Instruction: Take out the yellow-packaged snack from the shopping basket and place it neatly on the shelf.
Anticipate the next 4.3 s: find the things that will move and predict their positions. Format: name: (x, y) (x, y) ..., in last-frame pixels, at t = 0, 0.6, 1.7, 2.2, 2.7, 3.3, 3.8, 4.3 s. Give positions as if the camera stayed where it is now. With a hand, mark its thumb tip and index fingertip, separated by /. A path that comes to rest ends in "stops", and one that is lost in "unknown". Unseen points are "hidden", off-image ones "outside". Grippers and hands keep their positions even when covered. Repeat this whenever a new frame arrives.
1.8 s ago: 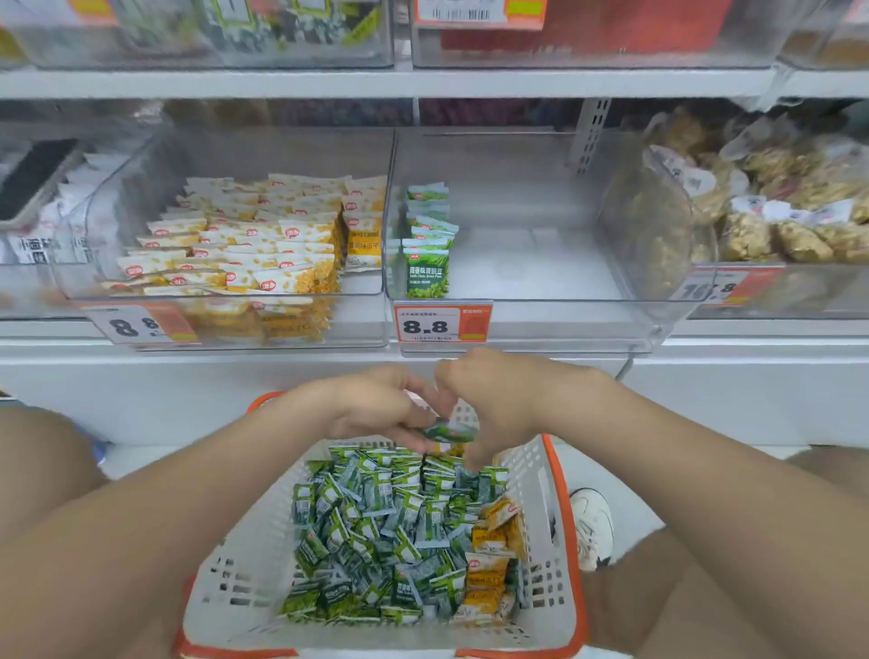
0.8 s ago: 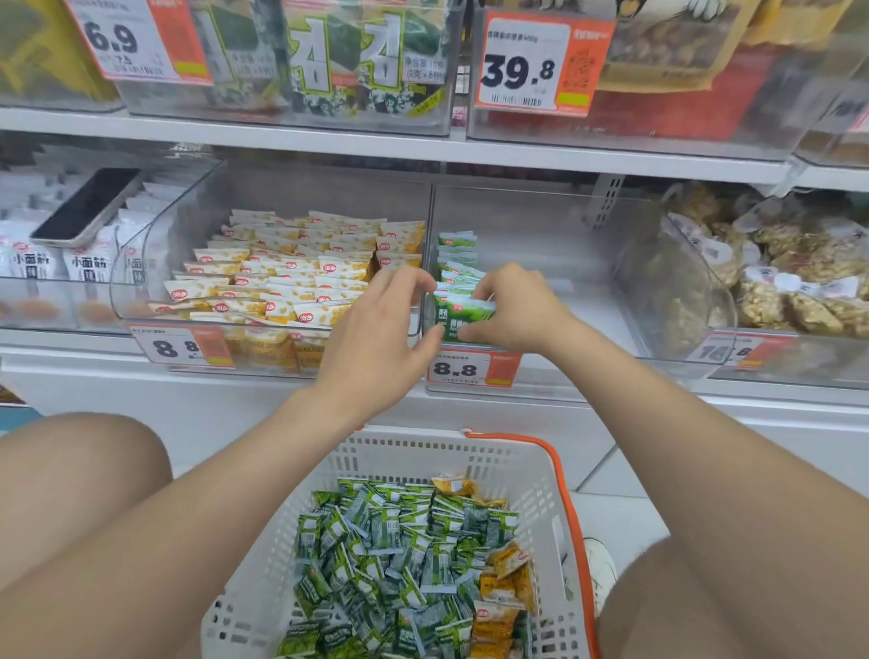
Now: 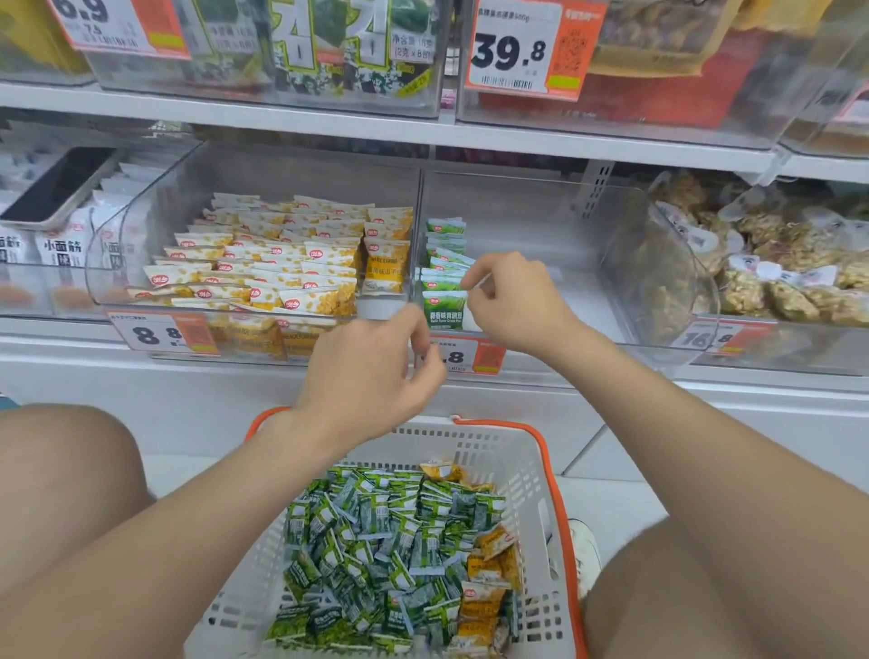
yellow snack packet: hidden hidden (416, 577) (427, 472) (428, 384) (405, 272) (377, 278) (379, 275)
left hand: (436, 349)/(420, 348) (426, 502)/(439, 471) (390, 566)/(406, 566) (412, 448)/(419, 451) (410, 419)/(439, 397) (355, 288)/(347, 274) (338, 299)/(323, 253) (339, 303)/(323, 257)
right hand: (482, 288)/(467, 294) (500, 492)/(492, 490) (496, 482)/(488, 487) (464, 524)/(433, 437) (432, 390)/(427, 378) (399, 279)/(404, 259) (378, 252)/(367, 245) (386, 240)/(373, 232)

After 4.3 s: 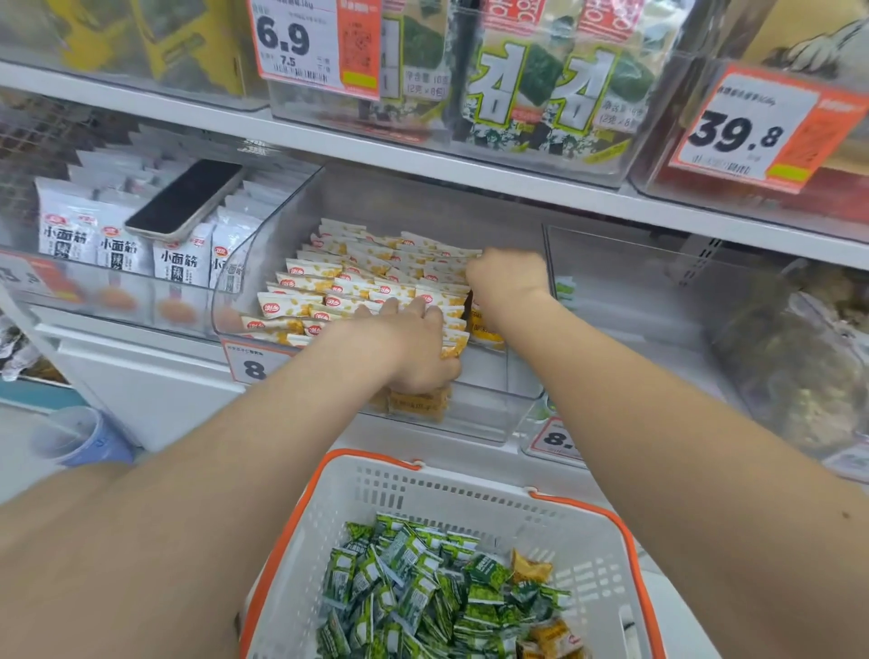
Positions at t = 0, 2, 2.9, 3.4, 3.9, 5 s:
yellow snack packet: (483, 327) (502, 314) stops
yellow snack packet: (531, 568) (502, 555) (474, 391) (510, 332) (487, 343) (490, 322)
left hand: (455, 359)/(435, 304) (475, 537)/(467, 536) (480, 410)/(476, 410) (473, 371)/(453, 343) (456, 362)/(434, 354) (478, 588)/(459, 582)
right hand: (503, 295)/(486, 283) (513, 549)/(516, 543) (500, 416)/(509, 421) (518, 341)/(529, 324) (502, 316)/(486, 300) (527, 585)/(528, 595)

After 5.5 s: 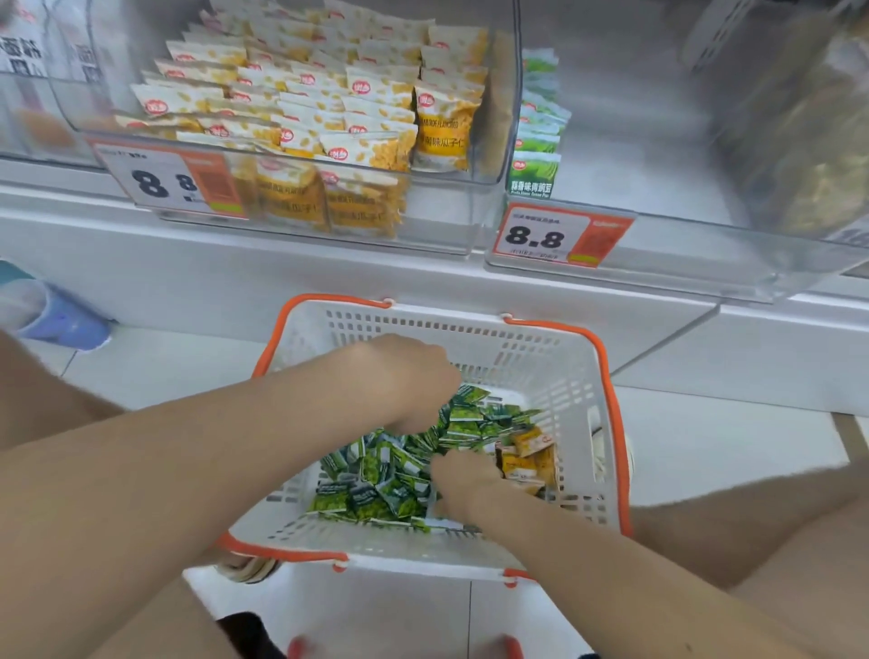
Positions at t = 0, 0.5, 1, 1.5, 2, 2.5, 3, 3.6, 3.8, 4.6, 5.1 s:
green pea snack packet: (437, 514) (447, 384) (528, 241) (642, 88) (534, 181) (525, 184) (539, 179) stops
yellow snack packet: (532, 442) (532, 442) (532, 442) (532, 442) (532, 442) (532, 442) (532, 442) (532, 442) (523, 421) (458, 285) (472, 213)
left hand: (429, 396)/(421, 398) (435, 406)/(420, 369) (505, 223)/(499, 209) (520, 168)/(534, 100) (510, 164)/(513, 117) (505, 173)/(504, 128) (503, 357)/(498, 353) (465, 426)/(456, 432) (472, 423)/(458, 427) (480, 322)/(483, 301) (476, 257)/(478, 212)
right hand: (446, 494)/(448, 479) (439, 355)/(453, 384) (537, 211)/(517, 239) (610, 108)/(626, 86) (528, 208)/(545, 175) (518, 188)/(579, 178) (570, 329)/(571, 352) (558, 479)/(536, 466) (543, 451)/(529, 449) (491, 265)/(492, 268) (488, 199)/(486, 179)

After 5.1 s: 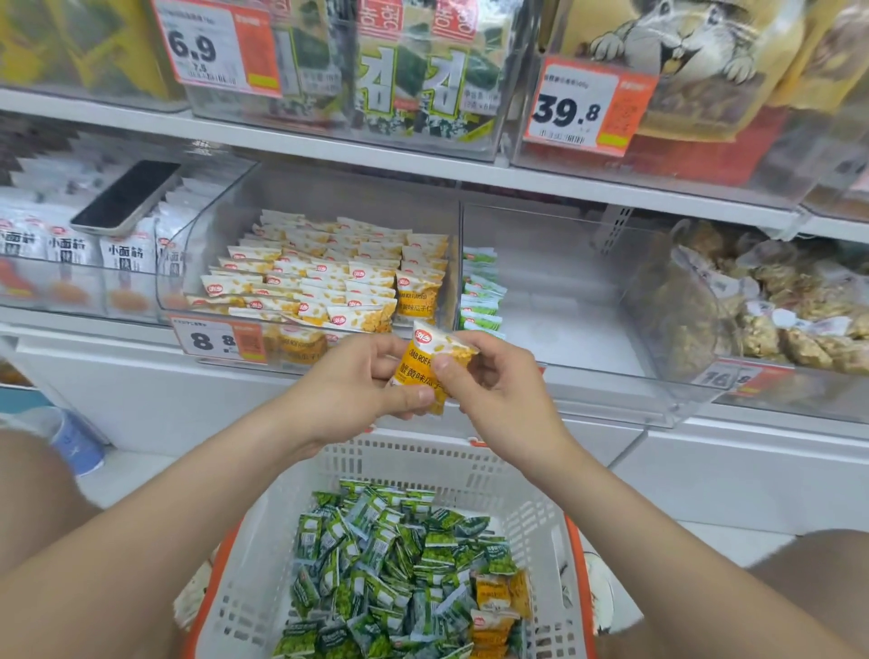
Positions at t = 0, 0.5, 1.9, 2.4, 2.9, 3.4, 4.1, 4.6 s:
yellow snack packet: (430, 364) (416, 282) (419, 313) stops
yellow snack packet: (492, 628) (492, 628) (492, 628) (482, 629) (440, 545) (409, 370) (409, 311) (409, 327)
left hand: (431, 396)/(433, 365) (366, 344)/(370, 300) (447, 503)/(447, 496) (439, 519)/(432, 520) (414, 502)/(407, 477) (402, 413)/(401, 407) (353, 353)/(367, 329) (355, 349)/(367, 330)
right hand: (436, 359)/(435, 347) (427, 275)/(427, 256) (506, 536)/(505, 538) (503, 606)/(487, 601) (447, 509)/(442, 512) (415, 369)/(416, 338) (425, 297)/(416, 291) (410, 295)/(408, 289)

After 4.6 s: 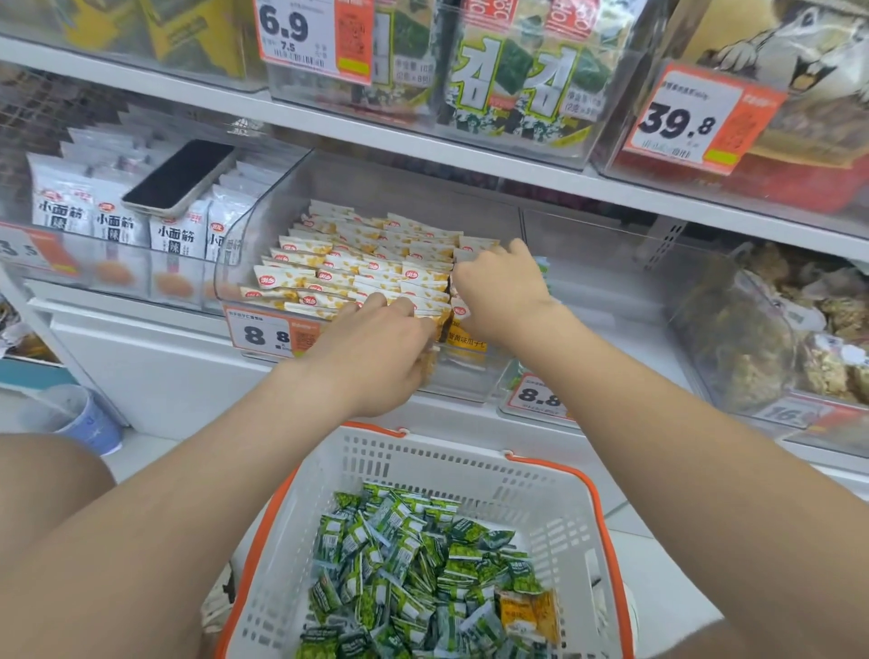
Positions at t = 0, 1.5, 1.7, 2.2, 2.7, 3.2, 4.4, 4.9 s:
yellow snack packet: (517, 613) hidden (488, 551) (473, 443) (483, 389) (487, 383) (465, 338) (472, 338)
left hand: (419, 358)/(429, 337) (462, 548)/(449, 546) (463, 539)/(441, 537) (505, 488)/(490, 467) (499, 422)/(492, 410) (491, 381)/(498, 357) (431, 339)/(419, 350) (465, 377)/(453, 367)
right hand: (471, 303)/(472, 297) (528, 598)/(521, 589) (518, 547)/(523, 557) (499, 425)/(484, 427) (518, 368)/(521, 368) (489, 382)/(501, 349) (480, 317)/(475, 305) (505, 366)/(496, 361)

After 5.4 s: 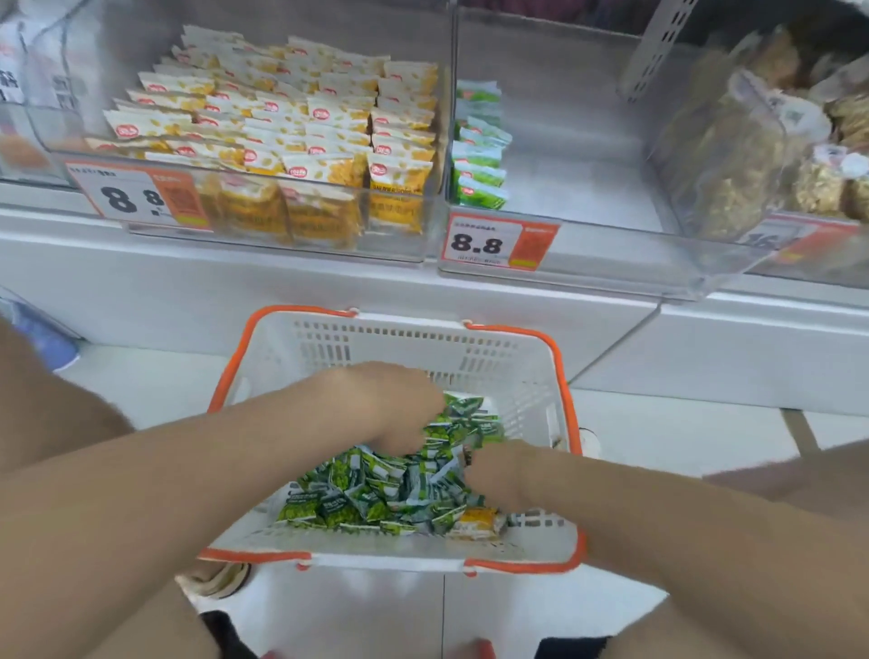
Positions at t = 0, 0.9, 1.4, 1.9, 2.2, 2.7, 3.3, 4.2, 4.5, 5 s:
yellow snack packet: (479, 471) (426, 478) (396, 315) (393, 239) (399, 220) (390, 199) (397, 213) stops
yellow snack packet: hidden hidden (501, 467) (501, 467) (501, 467) (501, 467) (501, 467) (454, 418) (440, 402) (387, 280)
left hand: (419, 430)/(409, 425) (389, 403)/(379, 407) (403, 327)/(402, 294) (387, 290)/(383, 222) (376, 265)/(363, 167) (304, 207)/(334, 176) (406, 296)/(412, 288) (429, 405)/(424, 409) (395, 380)/(411, 367) (380, 329)/(386, 291)
right hand: (496, 485)/(498, 489) (432, 454)/(436, 471) (428, 309)/(397, 319) (393, 254)/(396, 267) (381, 212)/(383, 151) (387, 170)/(372, 151) (446, 300)/(435, 310) (525, 479)/(500, 465) (429, 414)/(436, 395) (362, 275)/(389, 284)

